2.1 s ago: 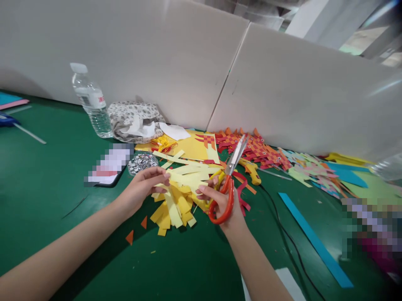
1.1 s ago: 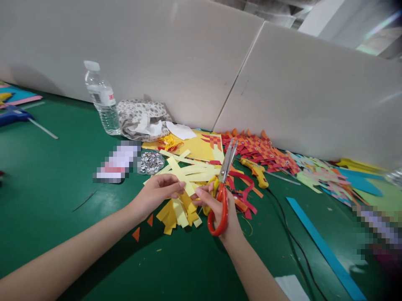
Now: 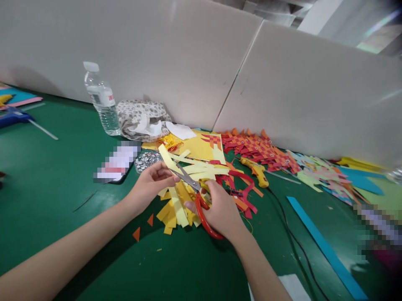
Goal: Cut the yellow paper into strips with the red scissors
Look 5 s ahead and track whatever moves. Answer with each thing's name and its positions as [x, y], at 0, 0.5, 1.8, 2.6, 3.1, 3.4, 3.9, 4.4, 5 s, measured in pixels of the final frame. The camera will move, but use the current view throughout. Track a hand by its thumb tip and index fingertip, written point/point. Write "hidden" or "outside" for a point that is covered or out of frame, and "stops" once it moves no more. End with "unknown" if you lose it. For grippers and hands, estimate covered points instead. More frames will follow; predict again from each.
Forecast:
pale yellow paper strip: [170, 163] [164, 160] [167, 162] [170, 167] [169, 168] [169, 169] [170, 171] [172, 173] [173, 175]
left hand: [179, 178]/[177, 172] [179, 177]/[177, 169] [179, 176]/[178, 174] [181, 182]/[181, 177] [181, 183]/[181, 177] [181, 184]/[182, 177] [183, 185]/[185, 178] [183, 187]/[186, 181] [185, 190]/[186, 186]
right hand: [193, 202]/[205, 196] [192, 203]/[203, 197] [191, 202]/[207, 202] [192, 204]/[204, 200] [191, 204]/[207, 203] stops

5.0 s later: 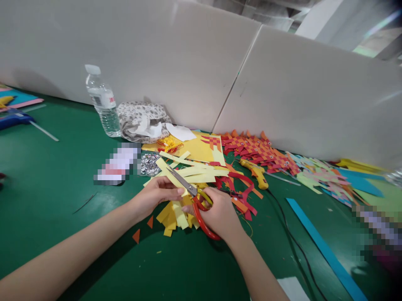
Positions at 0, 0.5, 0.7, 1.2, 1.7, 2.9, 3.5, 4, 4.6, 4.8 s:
red-handled scissors: [194, 193] [194, 193] [194, 193] [197, 191] [207, 189] [215, 186] [228, 180] [220, 181] stops
pale yellow paper strip: [173, 176] [174, 177] [174, 177] [177, 182] [183, 182] [190, 205] [187, 207] stops
left hand: [185, 192]/[186, 187] [185, 193]/[185, 188] [184, 192]/[185, 188] [187, 199]/[187, 195] [189, 201]/[189, 196] [191, 204]/[185, 205] [185, 197]/[181, 199] [161, 179]/[167, 178] [164, 182]/[164, 180] [167, 180]/[166, 180]
right hand: [189, 205]/[206, 206] [190, 205]/[206, 206] [190, 205]/[206, 206] [192, 202]/[207, 204] [186, 206]/[199, 198] [193, 198]/[206, 195] [207, 183]/[217, 189] [200, 188]/[212, 190] stops

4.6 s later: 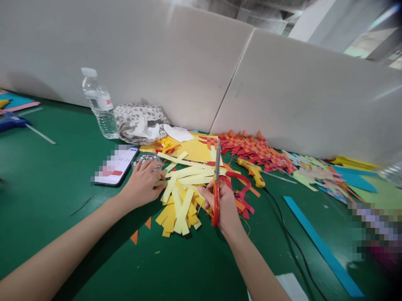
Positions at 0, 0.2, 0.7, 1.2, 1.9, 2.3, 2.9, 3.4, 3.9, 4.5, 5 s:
red-handled scissors: [216, 181] [216, 180] [217, 180] [223, 180] [206, 186] [213, 183] [220, 181] [227, 179] [228, 178] [228, 178] [231, 178]
long pale yellow paper strip: [166, 170] [167, 169] [170, 156] [189, 176] [185, 186] [189, 191] [187, 184] [189, 183] [191, 183] [191, 183] [193, 187]
left hand: [162, 182]/[162, 181] [164, 180]/[164, 181] [167, 167]/[161, 163] [176, 183]/[177, 182] [181, 188]/[178, 189] [179, 184]/[172, 183] [178, 180]/[175, 176] stops
right hand: [197, 187]/[209, 189] [197, 187]/[209, 189] [197, 187]/[209, 189] [205, 179]/[209, 185] [189, 196]/[197, 198] [193, 192]/[204, 193] [198, 188]/[210, 188] [202, 185]/[213, 186] [203, 185]/[215, 185] [204, 185]/[215, 185] [207, 181]/[218, 185]

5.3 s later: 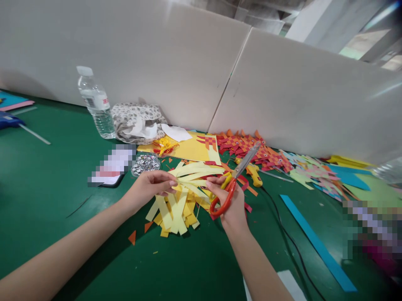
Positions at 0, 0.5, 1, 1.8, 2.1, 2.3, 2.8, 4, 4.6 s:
red-handled scissors: [233, 178] [236, 177] [236, 177] [221, 183] [219, 183] [219, 183] [208, 185] [192, 192] [192, 190]
long pale yellow paper strip: [192, 186] [193, 181] [191, 181] [188, 192] [186, 190] [177, 182] [175, 175] [165, 167] [166, 167]
left hand: [175, 183]/[175, 183] [175, 185]/[177, 180] [176, 183]/[174, 176] [184, 194]/[184, 195] [182, 188]/[179, 186] [183, 189]/[178, 176] [179, 183]/[175, 185] [174, 178]/[171, 180] [175, 179]/[171, 181]
right hand: [208, 182]/[221, 182] [208, 182]/[221, 182] [209, 182]/[221, 181] [194, 191]/[207, 187] [192, 192]/[206, 188] [192, 192]/[206, 189] [188, 193]/[200, 191] [185, 202]/[200, 202] [185, 198]/[203, 203]

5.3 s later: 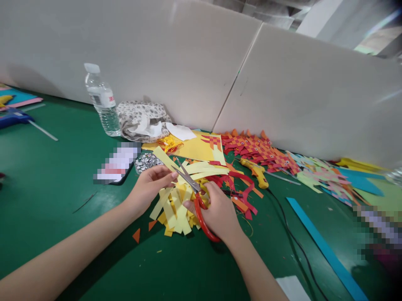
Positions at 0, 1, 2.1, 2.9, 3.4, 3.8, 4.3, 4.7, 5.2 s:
red-handled scissors: [197, 191] [196, 191] [197, 191] [197, 192] [208, 186] [211, 185] [214, 184] [220, 183] [221, 182]
long pale yellow paper strip: [166, 161] [165, 161] [171, 167] [175, 171] [182, 178] [183, 180] [188, 194] [191, 214] [191, 212]
left hand: [177, 174]/[175, 177] [177, 173]/[175, 177] [180, 179]/[178, 181] [181, 181]/[179, 182] [188, 190]/[182, 191] [187, 188]/[182, 191] [192, 203]/[185, 205] [193, 220]/[186, 221] [194, 219]/[187, 221]
right hand: [191, 200]/[202, 197] [189, 200]/[205, 202] [191, 201]/[202, 200] [188, 201]/[207, 205] [189, 199]/[202, 196] [190, 197]/[202, 195] [193, 195]/[206, 194] [196, 192]/[210, 190] [198, 191]/[211, 189]

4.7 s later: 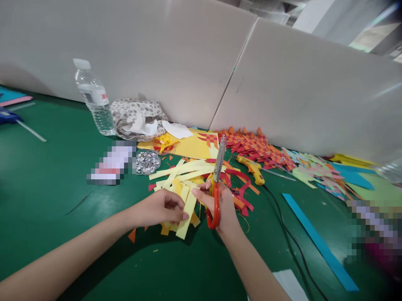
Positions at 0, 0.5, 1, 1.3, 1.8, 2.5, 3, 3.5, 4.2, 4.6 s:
red-handled scissors: [216, 181] [217, 180] [229, 176] [235, 175] [232, 174] [222, 178] [211, 181] [192, 189] stops
long pale yellow paper strip: [187, 212] [187, 211] [194, 196] [196, 189] [194, 186] [186, 206] [178, 175] [164, 161] stops
left hand: [189, 218]/[182, 219] [190, 217]/[184, 220] [189, 210]/[186, 206] [185, 196]/[182, 199] [181, 187]/[177, 191] [186, 211]/[185, 214] [180, 183]/[177, 184] [173, 173]/[169, 174] stops
right hand: [192, 190]/[206, 188] [194, 189]/[207, 187] [208, 179]/[219, 184] [211, 177]/[223, 183] [209, 178]/[222, 181] [199, 188]/[212, 185] [195, 187]/[206, 189] [186, 200]/[198, 197] stops

